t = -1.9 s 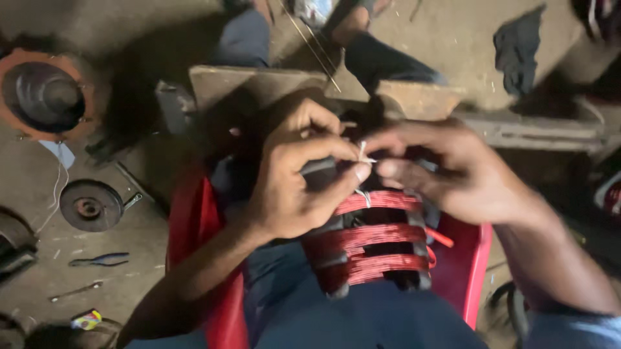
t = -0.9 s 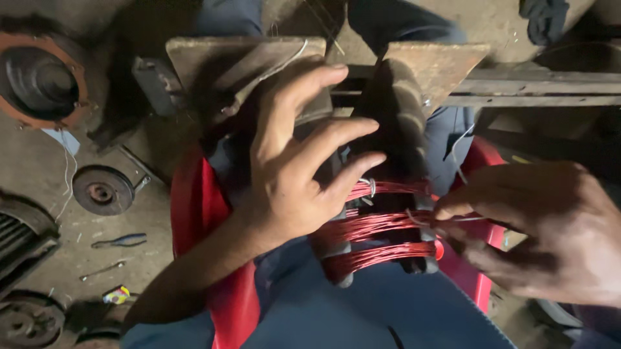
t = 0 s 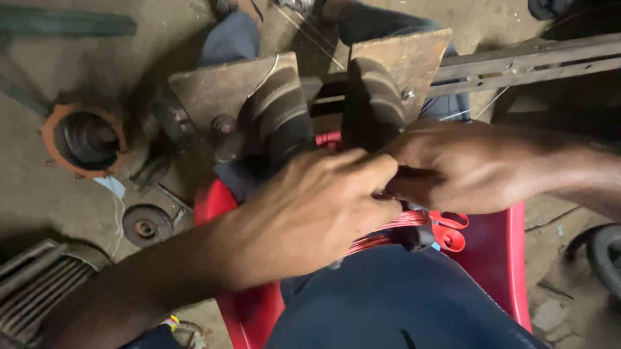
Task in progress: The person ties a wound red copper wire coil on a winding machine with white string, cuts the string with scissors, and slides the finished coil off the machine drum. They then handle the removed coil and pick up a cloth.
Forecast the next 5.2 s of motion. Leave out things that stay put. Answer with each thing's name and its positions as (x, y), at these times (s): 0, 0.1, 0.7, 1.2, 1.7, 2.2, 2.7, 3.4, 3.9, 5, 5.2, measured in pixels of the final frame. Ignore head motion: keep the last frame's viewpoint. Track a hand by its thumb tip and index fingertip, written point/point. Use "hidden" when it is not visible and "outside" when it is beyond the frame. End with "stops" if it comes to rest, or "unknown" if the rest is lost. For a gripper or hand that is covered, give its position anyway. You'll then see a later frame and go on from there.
white string: (466, 111) (460, 115) (470, 128) (378, 204) (381, 179) (389, 190) (391, 183) (395, 174) (397, 170) (385, 185) (389, 200)
left hand: (378, 227)/(385, 216) (370, 227)/(365, 216) (351, 240)/(347, 225) (361, 199)/(365, 185) (362, 170)/(352, 162) (369, 189)/(350, 179) (387, 225)/(370, 215) (374, 199)/(367, 194) (381, 195)/(375, 173) (362, 161)/(348, 163) (361, 163)/(349, 161)
right hand: (390, 192)/(390, 192) (390, 197)/(382, 197) (383, 207)/(368, 216) (401, 215)/(365, 175) (449, 196)/(410, 174) (433, 193)/(385, 182) (431, 186)/(419, 183) (424, 191)/(403, 179) (416, 189)/(409, 187) (444, 204)/(436, 194) (474, 254)/(428, 223)

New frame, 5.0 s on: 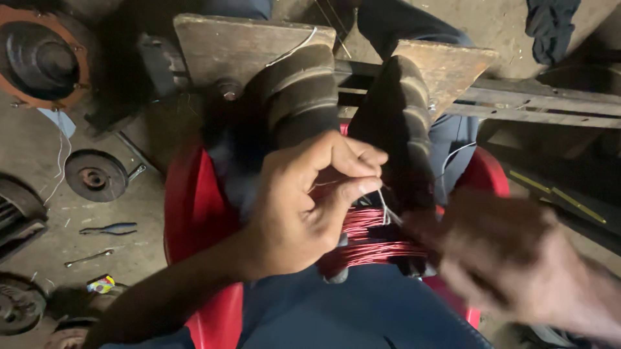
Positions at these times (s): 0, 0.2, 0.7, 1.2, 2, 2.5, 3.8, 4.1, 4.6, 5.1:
white string: (386, 207) (384, 223) (400, 223) (405, 209) (403, 211) (392, 199) (406, 165) (377, 148) (403, 166) (403, 166)
red-handled scissors: (440, 254) (440, 254) (440, 254) (440, 254) (440, 254) (440, 254) (440, 254) (400, 237) (550, 322) (446, 221)
left hand: (373, 180)/(359, 179) (369, 180)/(358, 176) (379, 189)/(363, 182) (395, 234)/(396, 199) (399, 248)/(385, 203) (376, 203)/(358, 186) (362, 216)/(362, 205) (317, 196)/(318, 186) (348, 185)/(346, 178) (364, 193)/(364, 181)
right hand: (436, 237)/(431, 226) (449, 290)/(414, 252) (466, 266)/(436, 242) (431, 227)/(424, 221) (436, 211)/(421, 196) (437, 223)/(419, 202) (456, 270)/(443, 238) (397, 262)/(402, 219) (500, 324)/(475, 273) (496, 255)/(442, 183)

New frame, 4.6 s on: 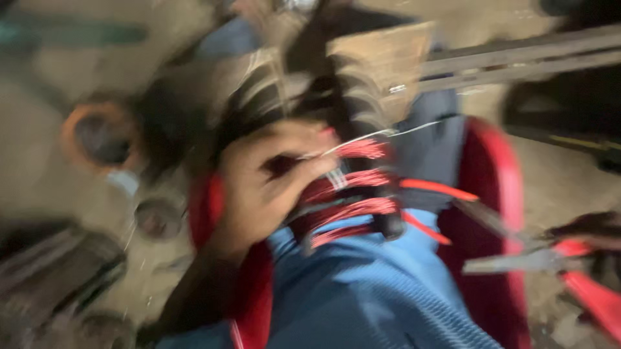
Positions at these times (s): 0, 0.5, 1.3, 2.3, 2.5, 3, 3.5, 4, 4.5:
white string: (364, 138) (354, 135) (341, 126) (354, 128) (307, 155) (380, 193) (396, 127) (358, 162) (317, 200)
red-handled scissors: (558, 260) (426, 181) (431, 155) (446, 200) (449, 206) stops
left hand: (321, 165)/(316, 159) (328, 166)/(324, 156) (297, 147)/(300, 140) (311, 167)/(306, 159) (299, 162)/(295, 155) (313, 151)/(249, 91) (337, 231)/(314, 205) (348, 201)/(345, 139) (294, 187)/(292, 177)
right hand: (545, 290)/(501, 238) (513, 212)/(433, 152) (500, 176)/(436, 141) (422, 159)/(418, 128) (338, 175)/(317, 147) (431, 207)/(393, 181) (391, 212)/(370, 201) (353, 205)/(348, 202) (347, 207)/(329, 200)

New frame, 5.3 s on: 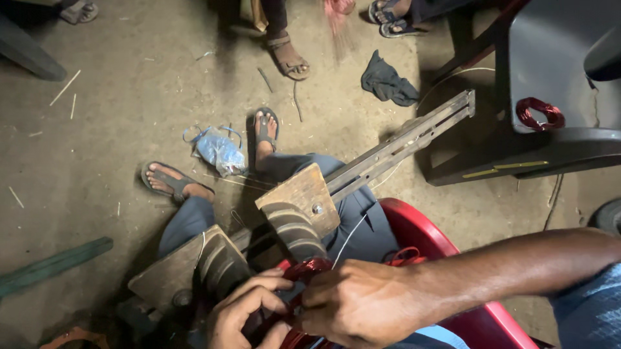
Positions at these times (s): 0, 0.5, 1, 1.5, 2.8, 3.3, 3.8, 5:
white string: (347, 242) (351, 232) (353, 231) (341, 238) (339, 306) (328, 327) (345, 296) (320, 313)
left hand: (282, 322)/(276, 312) (312, 335)/(288, 288) (310, 325)/(297, 280) (314, 347)/outside (310, 310)/(298, 318) (300, 323)/(294, 314) (305, 335)/(295, 328) outside/(295, 326)
right hand: (329, 338)/(310, 331) (332, 332)/(325, 332) (317, 322)/(323, 318) (367, 308)/(318, 303) (373, 320)/(357, 322) (336, 306)/(322, 317) (401, 282)/(380, 282) (340, 302)/(332, 302)

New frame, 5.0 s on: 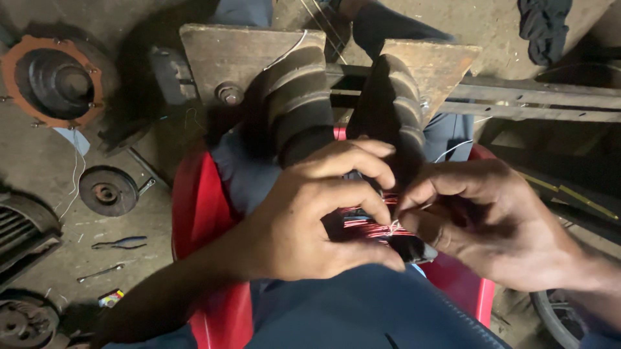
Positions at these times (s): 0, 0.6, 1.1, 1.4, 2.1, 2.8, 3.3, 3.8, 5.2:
white string: (395, 226) (379, 215) (389, 224) (405, 233) (395, 207) (397, 224) (394, 220) (376, 209) (416, 176)
red-handled scissors: (449, 226) (449, 226) (449, 226) (449, 226) (449, 226) (449, 226) (449, 226) (449, 226) (412, 226)
left hand: (386, 268)/(375, 225) (366, 204)/(352, 196) (370, 225)/(373, 215) (386, 237)/(390, 224) (380, 230)/(371, 220) (395, 238)/(380, 215) (385, 242)/(376, 212) (355, 199)/(344, 194) (359, 219)/(354, 214)
right hand: (414, 227)/(404, 221) (431, 260)/(415, 240) (450, 260)/(419, 242) (412, 261)/(388, 238) (437, 233)/(421, 207) (418, 234)/(411, 217) (427, 226)/(418, 212) (421, 279)/(400, 239) (414, 250)/(412, 225)

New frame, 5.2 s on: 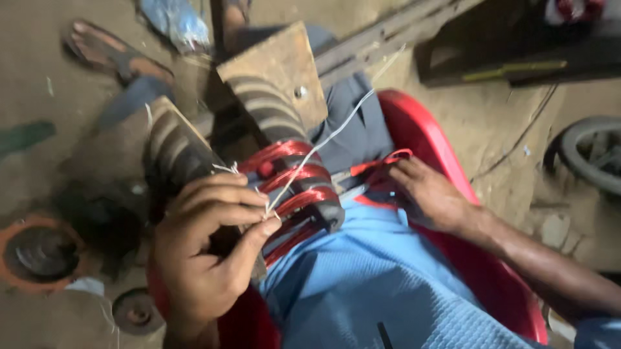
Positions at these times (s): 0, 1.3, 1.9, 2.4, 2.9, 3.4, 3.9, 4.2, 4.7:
white string: (315, 150) (293, 147) (299, 157) (306, 157) (273, 148) (296, 112) (296, 112) (296, 112) (304, 86)
red-handled scissors: (378, 184) (415, 185) (360, 176) (275, 189) (426, 133) (377, 176) (374, 182) (358, 166) (358, 166)
left hand: (273, 218)/(256, 219) (243, 195)/(235, 192) (258, 207)/(247, 205) (256, 212)/(246, 214) (184, 189)/(176, 147) (240, 190)/(205, 137) (242, 199)/(224, 136) (248, 199)/(228, 135) (237, 193)/(228, 141)
right hand: (390, 204)/(374, 184) (447, 193)/(426, 173) (443, 177)/(364, 140) (390, 191)/(308, 159) (445, 154)/(402, 118) (401, 209)/(376, 179) (415, 200)/(403, 196) (384, 178)/(360, 165) (367, 96)/(357, 87)

